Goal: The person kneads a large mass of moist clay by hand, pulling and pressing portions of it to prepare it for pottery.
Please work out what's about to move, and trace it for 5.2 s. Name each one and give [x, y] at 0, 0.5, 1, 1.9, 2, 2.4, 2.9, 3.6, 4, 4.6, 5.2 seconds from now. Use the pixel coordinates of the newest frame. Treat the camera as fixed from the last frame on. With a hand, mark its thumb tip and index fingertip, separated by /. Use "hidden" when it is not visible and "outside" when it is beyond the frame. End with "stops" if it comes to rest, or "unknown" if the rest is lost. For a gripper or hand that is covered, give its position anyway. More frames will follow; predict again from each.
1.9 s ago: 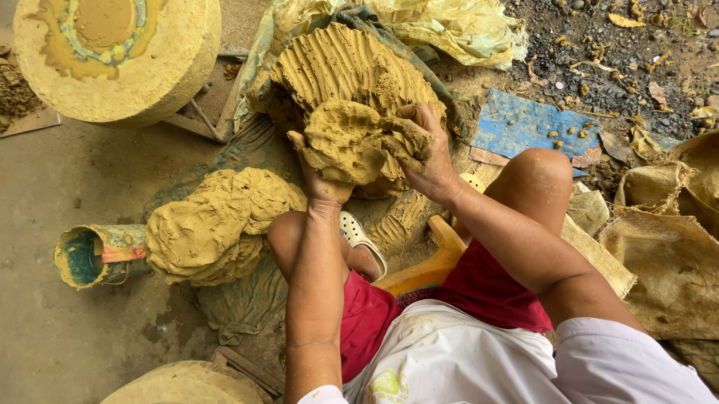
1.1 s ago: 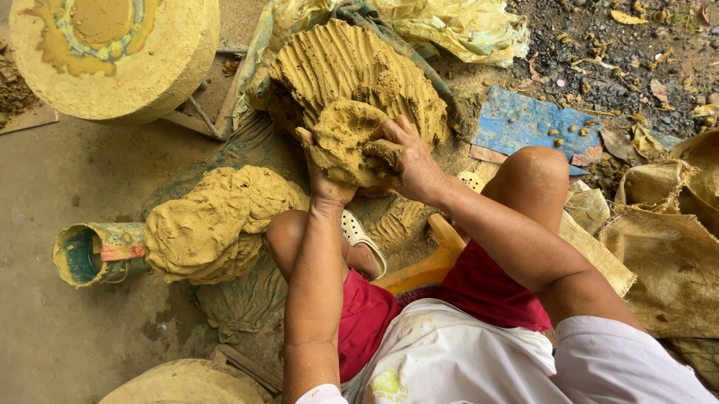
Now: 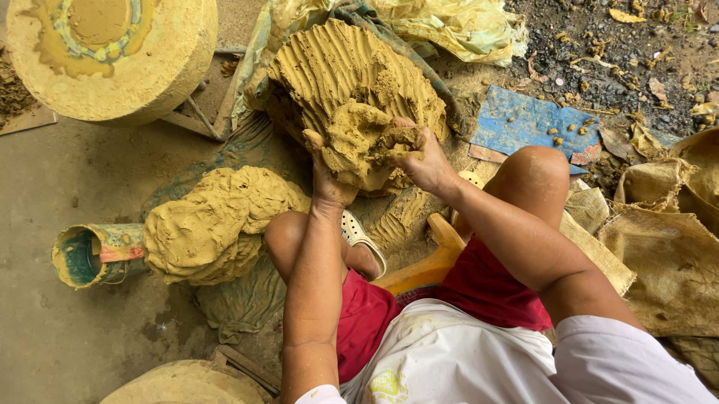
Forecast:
flattened lump of ochre clay: [357, 144] [337, 145] [339, 151] outside [16, 300] [191, 220] [197, 207] [205, 216] [211, 231] [201, 215] [199, 249]
soft lump of ochre clay: hidden hidden hidden hidden hidden hidden hidden [381, 84] [383, 94] [388, 130] [380, 138]
left hand: [308, 140]/[354, 117] [281, 137]/[335, 112] [275, 142]/[331, 113] [142, 236]/[101, 231] [159, 245]/[105, 247] [229, 217]/[177, 209] [228, 215]/[176, 208] [229, 223]/[182, 214] [233, 232]/[192, 238] [230, 232]/[181, 218] [339, 145]/[305, 108]
right hand: [390, 161]/[397, 123] [416, 138]/[417, 129] [436, 99]/[430, 99] [480, 91]/[493, 52] [477, 98]/[484, 62] [452, 114]/[456, 82] [440, 135]/[441, 107] [388, 99]/[390, 62] [384, 89]/[385, 54] [392, 125]/[399, 127] [394, 157]/[416, 105]

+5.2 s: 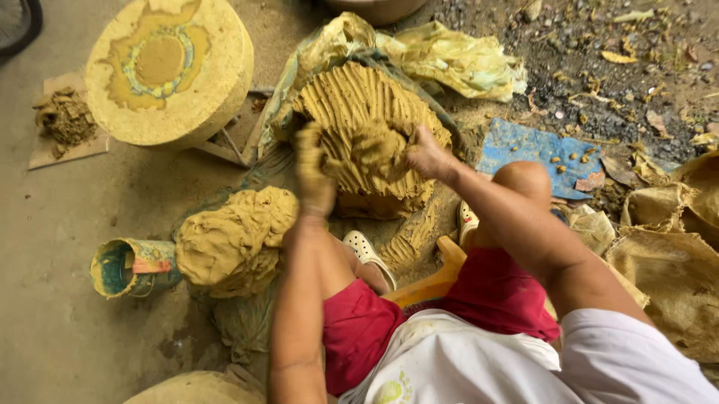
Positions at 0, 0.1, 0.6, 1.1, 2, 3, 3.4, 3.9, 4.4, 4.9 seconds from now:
soft lump of ochre clay: [381, 149] [378, 155] [363, 159] [389, 168] [399, 159] [393, 159] [391, 163] [395, 151] [392, 160] [371, 156]
left hand: [340, 153]/[311, 122] [396, 176]/[368, 134] [337, 143]/[338, 142] [378, 175]/[370, 146] [386, 166]/[357, 127] [375, 165]/[364, 153] [394, 175]/[378, 151] [377, 168]/[348, 152] [344, 173]/[374, 156] [339, 165]/[342, 152]
right hand: [394, 165]/[414, 119] [397, 165]/[426, 125] [402, 146]/[413, 95] [397, 164]/[386, 136] [403, 149]/[426, 121] [404, 148]/[432, 127] [409, 158]/[408, 138] [399, 161]/[400, 125] [402, 147]/[401, 131] [380, 195]/[392, 133]

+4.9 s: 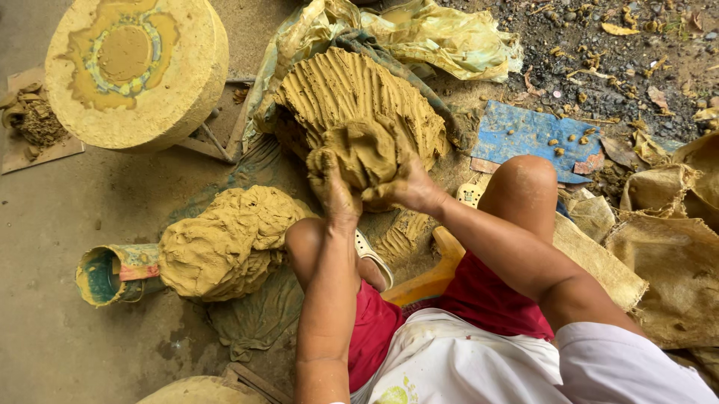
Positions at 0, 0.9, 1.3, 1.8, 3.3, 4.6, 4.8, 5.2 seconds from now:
soft lump of ochre clay: [362, 153] [368, 161] [370, 163] [382, 171] [369, 168] [377, 163] [373, 173] [374, 157]
left hand: [328, 163]/[331, 149] [359, 157]/[356, 162] [334, 162]/[348, 146] [393, 172]/[350, 161] [348, 155]/[349, 169] [372, 167]/[352, 146] [344, 156]/[349, 163] [317, 163]/[320, 133]
right hand: [372, 194]/[382, 129] [391, 178]/[377, 129] [380, 179]/[395, 126] [392, 175]/[387, 151] [386, 185]/[393, 104] [387, 168]/[383, 136] [394, 166]/[399, 97] [388, 163]/[393, 138]

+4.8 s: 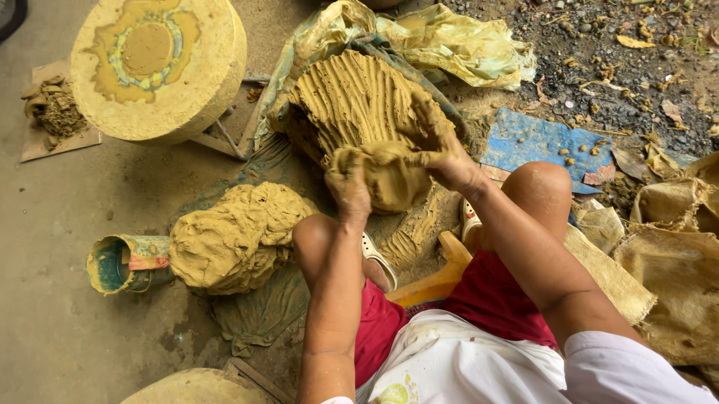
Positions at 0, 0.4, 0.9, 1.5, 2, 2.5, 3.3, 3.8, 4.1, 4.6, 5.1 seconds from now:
soft lump of ochre clay: [386, 173] [388, 157] [393, 141] [395, 159] [391, 163] [390, 137] [391, 168] [407, 144] [394, 152] [391, 176] [409, 145]
left hand: [358, 155]/[362, 162] [333, 160]/[335, 130] [384, 153]/[376, 140] [396, 165]/[377, 139] [374, 156]/[363, 140] [344, 163]/[354, 145] [372, 159]/[369, 153] [410, 173]/[374, 132] [380, 161]/[373, 144] [389, 175]/[381, 159] [398, 151]/[348, 127]
right hand: [411, 165]/[418, 98] [402, 163]/[408, 139] [411, 158]/[432, 140] [406, 169]/[411, 145] [408, 174]/[423, 160] [393, 168]/[415, 112] [398, 171]/[430, 140] [416, 146]/[431, 126] [409, 166]/[405, 128] [406, 191]/[415, 137] [426, 141]/[423, 142]

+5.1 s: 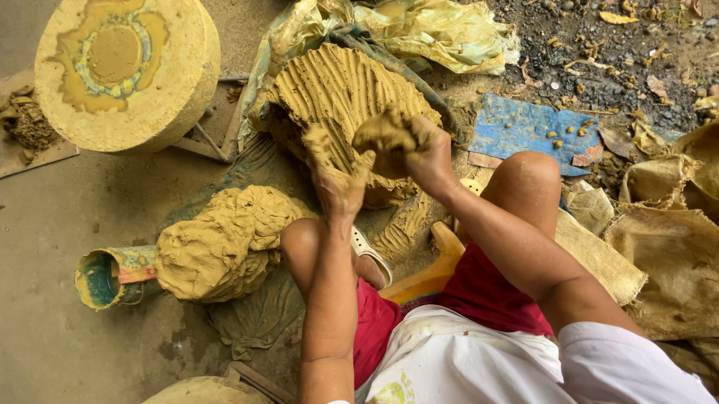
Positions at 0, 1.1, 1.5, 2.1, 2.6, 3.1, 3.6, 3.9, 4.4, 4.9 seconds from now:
soft lump of ochre clay: [388, 141] [371, 171] [378, 146] [336, 167] [342, 169] [338, 166] [345, 167] [340, 168] [364, 179] [377, 145]
left hand: [376, 149]/[324, 128] [355, 169]/[361, 161] [330, 168]/[323, 139] [326, 167]/[308, 155] [331, 159]/[321, 153] [331, 167]/[327, 155] [318, 162]/[320, 151] [322, 159]/[314, 146] [361, 168]/[354, 159] [325, 181]/[281, 132]
right hand: [404, 136]/[401, 138] [383, 170]/[379, 134] [396, 128]/[397, 114] [372, 165]/[367, 158] [364, 172]/[360, 153] [367, 168]/[365, 143] [397, 165]/[399, 162] [425, 162]/[420, 163] [404, 154]/[393, 111] [396, 137]/[394, 114]

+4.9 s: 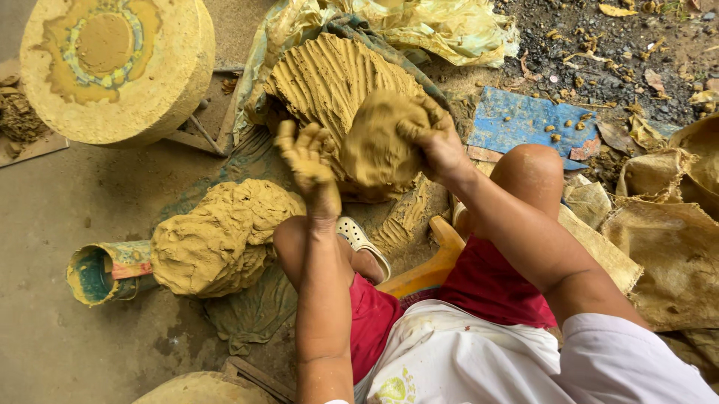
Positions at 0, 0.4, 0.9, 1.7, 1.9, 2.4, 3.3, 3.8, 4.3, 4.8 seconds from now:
soft lump of ochre clay: [384, 139] [374, 146] [376, 131] [386, 157] [387, 159] [378, 151] [355, 165] [362, 165] [360, 164] [354, 166]
left hand: [333, 174]/[288, 123] [354, 158]/[335, 143] [400, 164]/[316, 128] [373, 155]/[351, 131] [370, 169]/[348, 130] [345, 145]/[342, 133] [312, 160]/[312, 147] [324, 154]/[319, 139] [310, 164]/[315, 147] [314, 170]/[313, 156]
right hand: [403, 131]/[402, 107] [403, 137]/[400, 115] [404, 141]/[400, 114] [398, 152]/[413, 124] [411, 147]/[432, 117] [409, 155]/[421, 125] [379, 172]/[370, 140] [383, 170]/[382, 150] [441, 149]/[432, 147] [379, 200]/[363, 176]

